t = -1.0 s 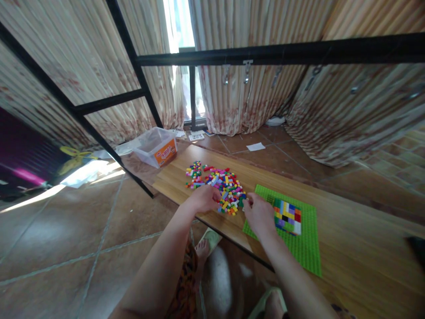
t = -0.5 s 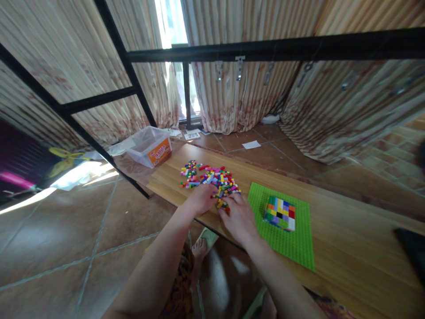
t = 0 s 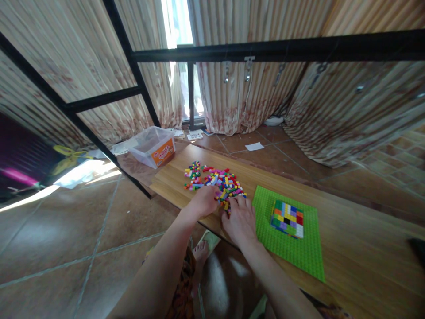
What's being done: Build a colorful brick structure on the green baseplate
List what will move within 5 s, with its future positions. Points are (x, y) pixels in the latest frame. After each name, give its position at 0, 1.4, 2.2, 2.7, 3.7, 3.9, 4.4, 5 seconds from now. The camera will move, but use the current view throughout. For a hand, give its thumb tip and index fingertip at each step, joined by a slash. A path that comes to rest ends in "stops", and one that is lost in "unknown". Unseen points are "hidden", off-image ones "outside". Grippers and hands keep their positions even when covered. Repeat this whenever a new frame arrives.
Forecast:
small light blue brick: hidden (254, 203) (242, 226) (262, 229) (305, 236) (302, 235) stops
left hand: (216, 203)/(221, 199) (256, 206)/(255, 194) (243, 188)/(242, 188) unknown
right hand: (226, 211)/(228, 201) (258, 211)/(252, 204) (247, 229)/(241, 226) (236, 219)/(230, 216) (312, 239)/(303, 235) (308, 237)/(299, 234) (304, 238)/(296, 232) (306, 236)/(301, 228)

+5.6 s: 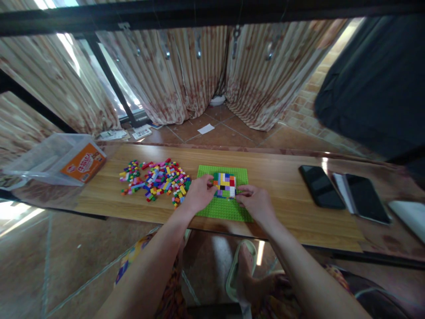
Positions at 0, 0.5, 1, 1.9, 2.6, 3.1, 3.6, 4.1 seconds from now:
small green brick: hidden hidden hidden hidden hidden (253, 169) (235, 173) (233, 174)
left hand: (215, 187)/(215, 180) (215, 187)/(214, 180) (211, 184)/(211, 178) (170, 166)/(171, 162) (172, 168)/(175, 165) (202, 177)/(205, 174) (214, 176)/(216, 173) (214, 177)/(216, 172)
right hand: (235, 196)/(236, 189) (235, 197)/(236, 190) (247, 183)/(249, 182) (181, 210)/(178, 209) (175, 207)/(174, 208) (254, 168)/(249, 166) (240, 174)/(232, 174) (237, 176)/(230, 175)

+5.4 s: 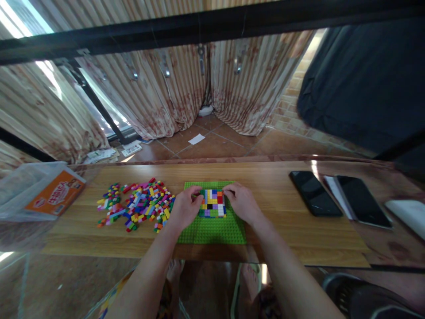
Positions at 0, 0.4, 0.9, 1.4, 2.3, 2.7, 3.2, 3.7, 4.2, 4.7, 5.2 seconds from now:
small yellow brick: hidden hidden hidden hidden hidden (168, 216) (188, 205) (208, 193) (228, 181) (224, 194) (225, 195)
left hand: (201, 196)/(204, 190) (201, 196)/(203, 190) (201, 196)/(204, 190) (201, 197)/(203, 192) (143, 186)/(145, 182) (144, 190)/(149, 187) (149, 192)/(155, 190) (152, 192)/(157, 192) (176, 194)/(181, 191) (201, 200)/(201, 194) (201, 201)/(201, 195)
right hand: (226, 191)/(221, 193) (225, 191)/(222, 195) (225, 191)/(220, 193) (224, 192)/(220, 195) (173, 224)/(168, 226) (168, 220)/(171, 217) (168, 217)/(172, 215) (167, 211)/(168, 211) (229, 182)/(227, 186) (225, 194)/(225, 199) (227, 195)/(224, 201)

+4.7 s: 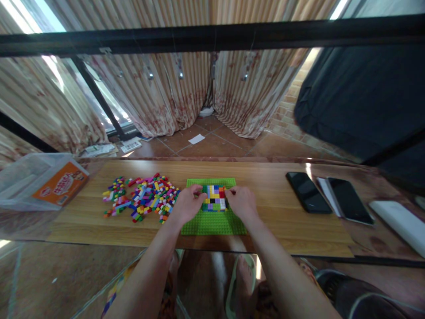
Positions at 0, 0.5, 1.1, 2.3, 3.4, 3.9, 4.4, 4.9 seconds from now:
small pink brick: hidden hidden hidden hidden hidden (209, 190) (231, 201) (227, 201)
left hand: (205, 195)/(204, 190) (205, 196)/(204, 190) (206, 197)/(206, 192) (138, 180)/(139, 175) (146, 179)/(148, 175) (169, 181)/(171, 179) (201, 193)/(205, 190) (204, 193)/(208, 190)
right hand: (227, 190)/(226, 195) (229, 191)/(226, 197) (228, 192)/(225, 199) (174, 216)/(170, 217) (173, 212)/(172, 214) (211, 194)/(208, 191) (230, 201)/(230, 201) (226, 197)/(226, 199)

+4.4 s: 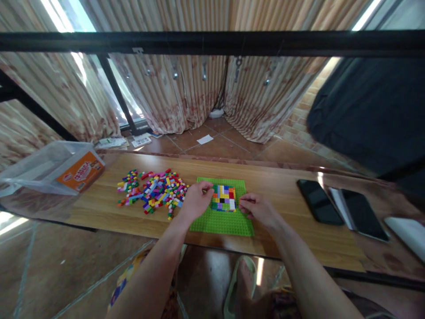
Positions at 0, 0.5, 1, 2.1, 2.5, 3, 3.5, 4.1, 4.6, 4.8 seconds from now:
left hand: (211, 191)/(216, 189) (214, 191)/(218, 189) (214, 191)/(218, 189) (211, 194)/(214, 192) (212, 196)/(214, 199) stops

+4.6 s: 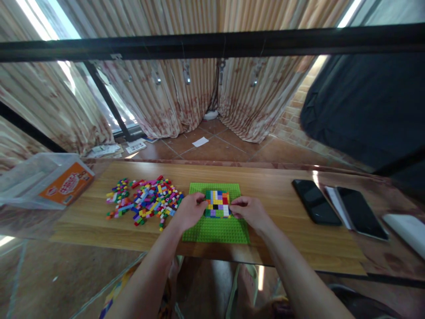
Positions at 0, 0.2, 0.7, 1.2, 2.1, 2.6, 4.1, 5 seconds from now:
left hand: (207, 203)/(209, 205) (207, 202)/(209, 206) (206, 203)/(209, 205) (206, 203)/(208, 202) (207, 202)/(208, 205) (208, 202)/(208, 205) (207, 202)/(207, 208) (171, 189)/(177, 191)
right hand: (229, 208)/(231, 206) (229, 209)/(229, 208) (229, 207)/(228, 205) (227, 205)/(228, 205) (227, 206)/(228, 205) (231, 200)/(230, 202) (226, 202)/(225, 203) (226, 191)/(224, 195)

